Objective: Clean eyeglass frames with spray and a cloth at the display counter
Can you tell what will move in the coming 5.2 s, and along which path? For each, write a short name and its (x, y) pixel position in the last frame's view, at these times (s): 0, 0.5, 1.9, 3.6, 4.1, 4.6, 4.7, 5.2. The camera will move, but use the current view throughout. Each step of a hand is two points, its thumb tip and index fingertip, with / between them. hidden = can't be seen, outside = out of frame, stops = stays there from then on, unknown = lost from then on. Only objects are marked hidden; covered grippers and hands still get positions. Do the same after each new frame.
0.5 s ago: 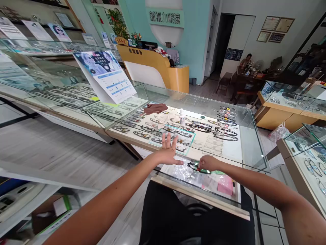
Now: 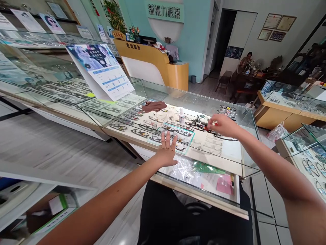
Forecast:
black eyeglasses with red and orange tags: (205, 126) (203, 116) stops
black oval eyeglasses: hidden hidden hidden hidden hidden (206, 143) (206, 146) (208, 174)
left hand: (177, 161)/(174, 135) (178, 160)/(175, 136) (178, 157)/(174, 135) (176, 156)/(173, 140) (176, 155)/(174, 138) stops
right hand: (208, 126)/(207, 129) (202, 116)/(202, 117) (188, 163)/(188, 163) unknown

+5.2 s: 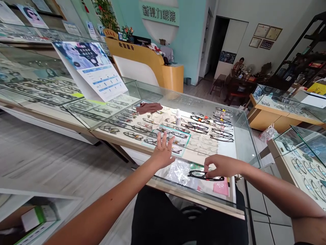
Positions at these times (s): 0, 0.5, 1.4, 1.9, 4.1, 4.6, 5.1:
black oval eyeglasses: (205, 176) (204, 110) (203, 112) stops
left hand: (173, 156)/(171, 137) (175, 157)/(172, 138) (175, 157)/(172, 139) (175, 157)/(172, 138) (173, 159)/(170, 143) (173, 161)/(170, 144) (175, 159)/(172, 140)
right hand: (206, 177)/(206, 175) (203, 111)/(203, 111) (201, 113)/(203, 110) (184, 124)/(184, 123) unknown

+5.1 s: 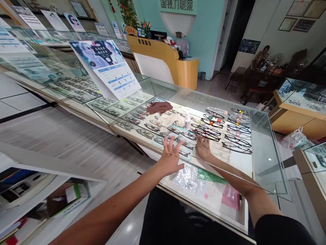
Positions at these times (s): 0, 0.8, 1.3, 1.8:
left hand: (182, 163)/(180, 142) (199, 182)/(203, 173) (193, 137)/(193, 133) (169, 121)/(165, 115)

